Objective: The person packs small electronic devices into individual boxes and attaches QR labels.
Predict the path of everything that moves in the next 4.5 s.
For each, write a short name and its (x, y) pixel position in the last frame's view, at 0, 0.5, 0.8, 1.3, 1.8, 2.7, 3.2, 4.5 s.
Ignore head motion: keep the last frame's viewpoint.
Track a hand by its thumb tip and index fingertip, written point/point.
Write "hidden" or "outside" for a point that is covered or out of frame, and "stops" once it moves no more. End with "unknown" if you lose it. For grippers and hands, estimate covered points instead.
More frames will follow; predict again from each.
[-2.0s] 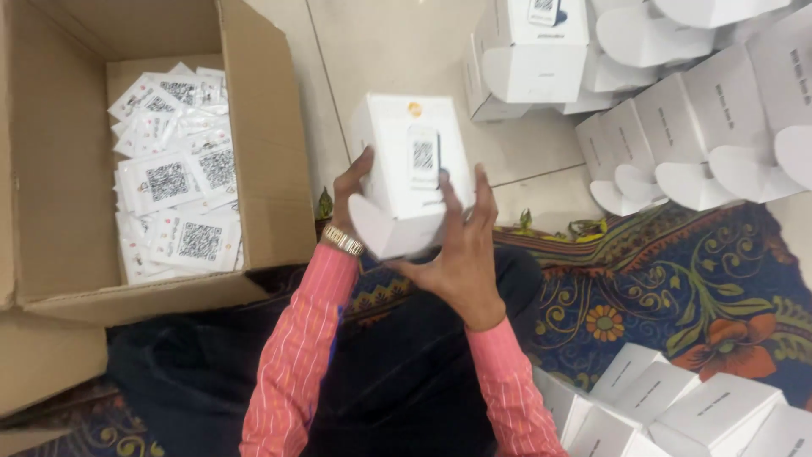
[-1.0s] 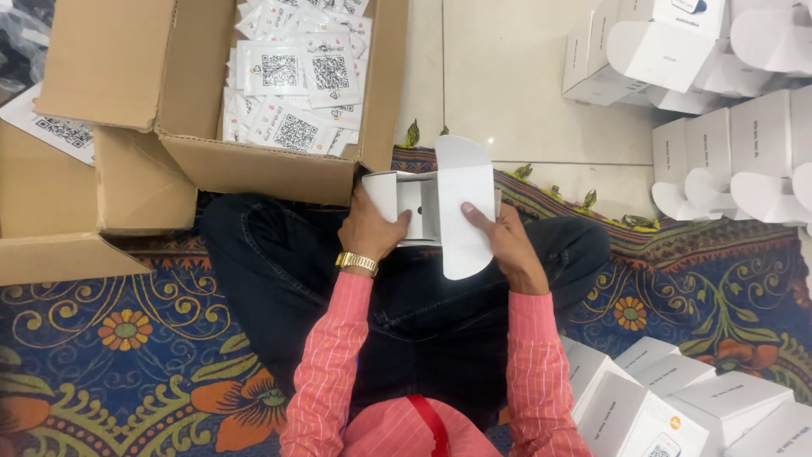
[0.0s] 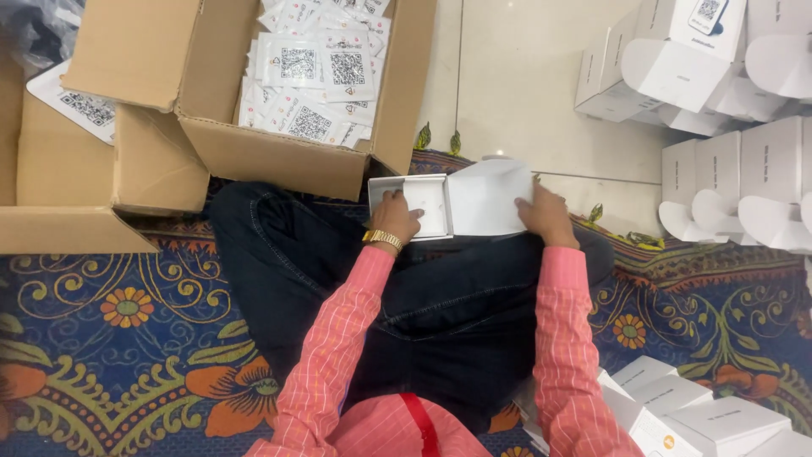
white product box: (419, 207) (391, 223) stops
plastic-wrapped device with QR face: hidden hidden hidden outside outside (364, 295) (365, 310) (387, 314)
left hand: (422, 213)/(405, 204) (363, 224)/(357, 203) (32, 84)/(15, 74) (45, 14)/(8, 6) outside (339, 312)/(335, 269) (325, 394)/(329, 369) (390, 368)/(399, 342)
right hand: (517, 202)/(530, 189) (506, 205)/(533, 175) (296, 216)/(290, 202) (61, 25)/outside outside (361, 352)/(359, 285) (369, 366)/(372, 350) (417, 319)/(438, 287)

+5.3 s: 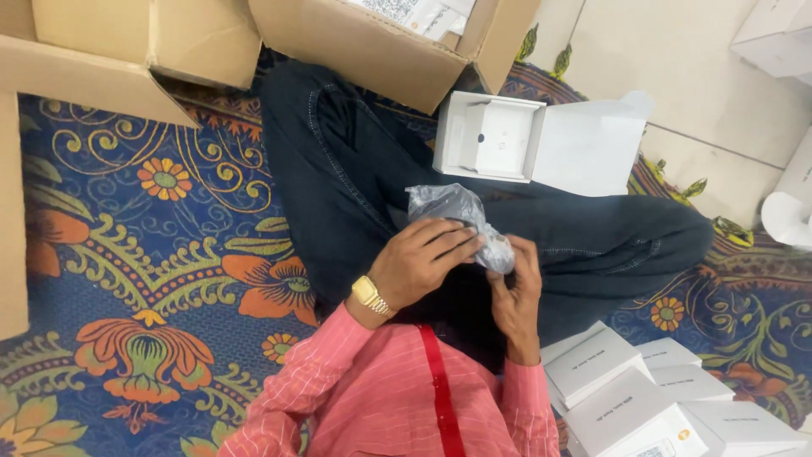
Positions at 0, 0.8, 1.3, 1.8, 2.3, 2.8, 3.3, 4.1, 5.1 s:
white product box: (490, 137) (490, 137) (485, 130) (494, 133) (483, 135) (485, 149) (485, 149) (504, 128) (494, 135)
plastic-wrapped device with QR face: (454, 222) (489, 153) (483, 137) (491, 133) (478, 131) (486, 148) (486, 148) hidden hidden
QR label packet: (371, 5) (371, 5) (371, 5) (371, 5) (371, 5) outside (517, 119) (498, 130) (487, 133)
left hand: (460, 256)/(480, 237) (453, 159)/(446, 122) (444, 140)/(438, 116) (455, 137)/(441, 124) (448, 120)/(450, 112) outside (485, 103)/(488, 69) (487, 147)/(472, 107) (478, 157)/(458, 117)
right hand: (486, 263)/(495, 242) (530, 144)/(516, 138) (516, 136)/(537, 105) (497, 161)/(527, 120) (475, 62)/(470, 45) outside (542, 72)/(554, 59) (642, 175)/(624, 155) (532, 175)/(552, 70)

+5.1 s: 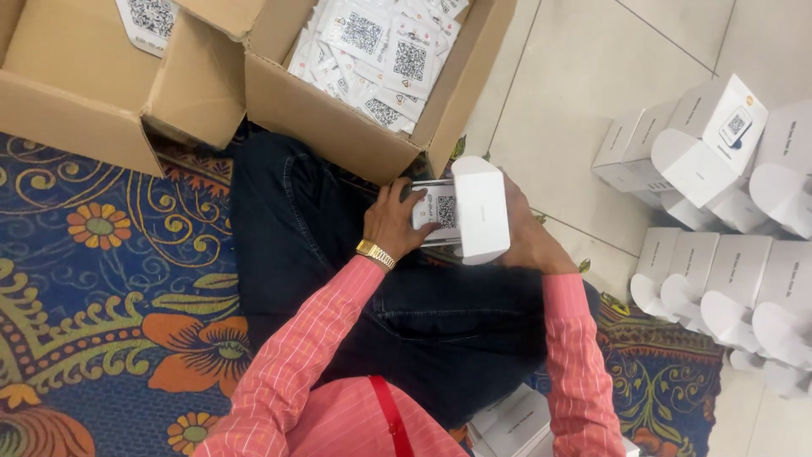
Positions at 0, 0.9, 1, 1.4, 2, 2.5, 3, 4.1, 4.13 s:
white product box: (450, 213) (432, 215) (430, 215) (446, 260) (454, 259) (458, 260) (456, 264) (439, 259) (439, 257)
left hand: (436, 230)/(421, 195) (413, 211)/(404, 192) (416, 217)/(404, 199) (410, 230)/(430, 230) (412, 230)/(429, 238) (412, 230)/(431, 231) (414, 232)/(430, 235) (430, 254)/(436, 200) (432, 256)/(438, 201)
right hand: (481, 248)/(498, 170) (440, 237)/(439, 175) (450, 239)/(444, 175) (458, 307)/(496, 240) (471, 316)/(547, 215) (475, 309)/(554, 224) (475, 317)/(557, 213) (459, 272)/(500, 237) (458, 277)/(504, 240)

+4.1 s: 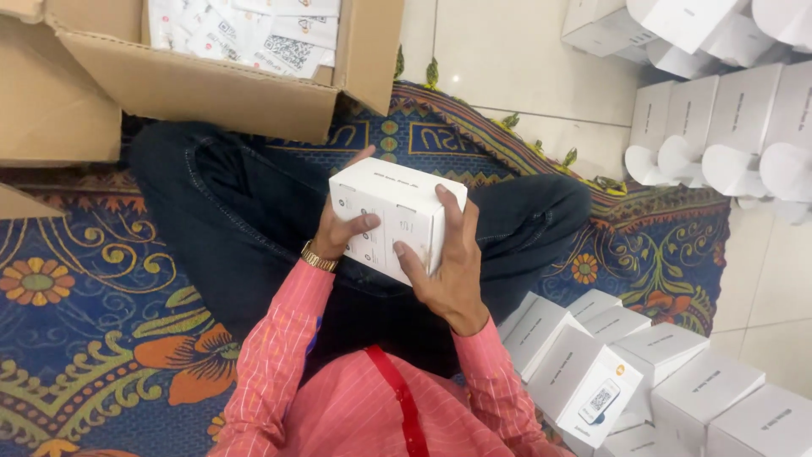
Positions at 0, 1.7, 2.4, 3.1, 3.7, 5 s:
white product box: (393, 216) hidden hidden (670, 393) stops
white product box: (691, 13) (691, 13) outside (423, 126) (391, 144) (395, 137)
left hand: (382, 221)/(375, 151) (574, 305)/(590, 289) (562, 119)/(565, 105) (386, 104)/(412, 109) (393, 170)/(346, 89) (405, 157)/(379, 134)

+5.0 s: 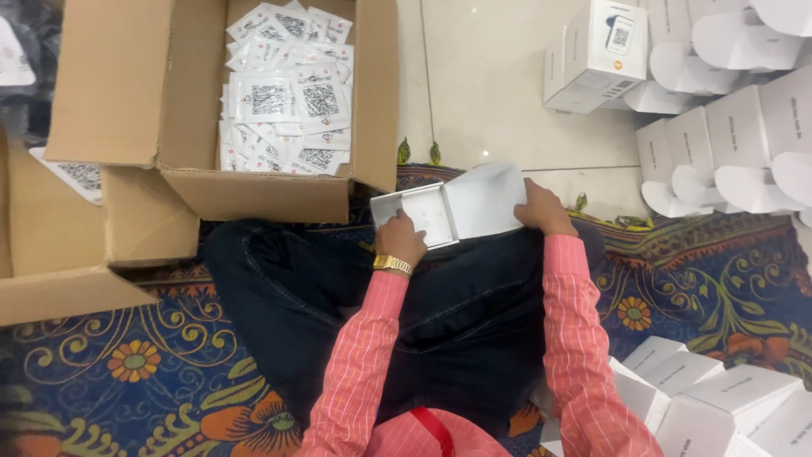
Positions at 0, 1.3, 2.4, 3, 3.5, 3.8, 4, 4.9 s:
plastic-wrapped device with QR face: hidden outside (80, 83) (420, 278) (426, 277) (428, 280) (419, 281) (425, 273)
QR label packet: (321, 102) (310, 86) (324, 101) stops
left hand: (423, 234)/(399, 218) (135, 95)/(123, 73) (154, 118)/(29, 38) (400, 291)/(401, 269) (408, 285)/(408, 271) (404, 296)/(406, 284) (401, 286)/(397, 281) (408, 314)/(412, 285)
right hand: (518, 205)/(525, 179) (276, 134)/(295, 80) (259, 152)/(262, 99) (423, 292)/(436, 250) (436, 287)/(428, 282) (436, 285)/(441, 254) (436, 285)/(423, 295) (431, 314)/(428, 283)

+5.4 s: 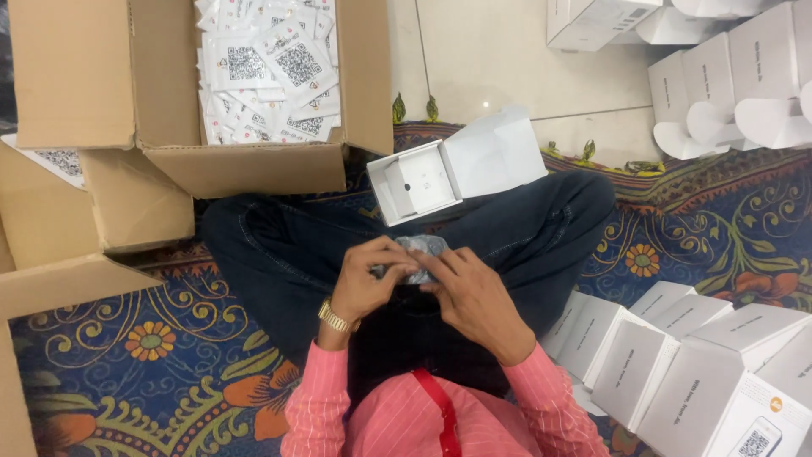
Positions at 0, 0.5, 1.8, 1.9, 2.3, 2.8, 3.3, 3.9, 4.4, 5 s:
plastic-wrapped device with QR face: (416, 258) (433, 254) (424, 192) (422, 192) (423, 179) (422, 201) (422, 201) (422, 201) hidden hidden
QR label packet: (298, 63) (298, 63) (298, 63) (298, 63) (298, 63) (301, 46) (262, 69) (434, 160) (429, 178) (429, 177)
left hand: (409, 268)/(414, 262) (394, 245)/(389, 229) (395, 196)/(379, 191) (395, 198)/(378, 193) (394, 211)/(393, 189) (307, 167)/(306, 155) (259, 98)/(214, 59) (399, 157)/(384, 150) (412, 199)/(393, 164) (407, 204)/(391, 165)
right hand: (433, 292)/(417, 255) (463, 230)/(450, 235) (443, 210)/(446, 167) (442, 209)/(445, 168) (437, 202)/(444, 167) (298, 91)/(300, 57) (300, 60)/(284, 47) (460, 132)/(463, 119) (537, 201)/(521, 193) (568, 172)/(519, 147)

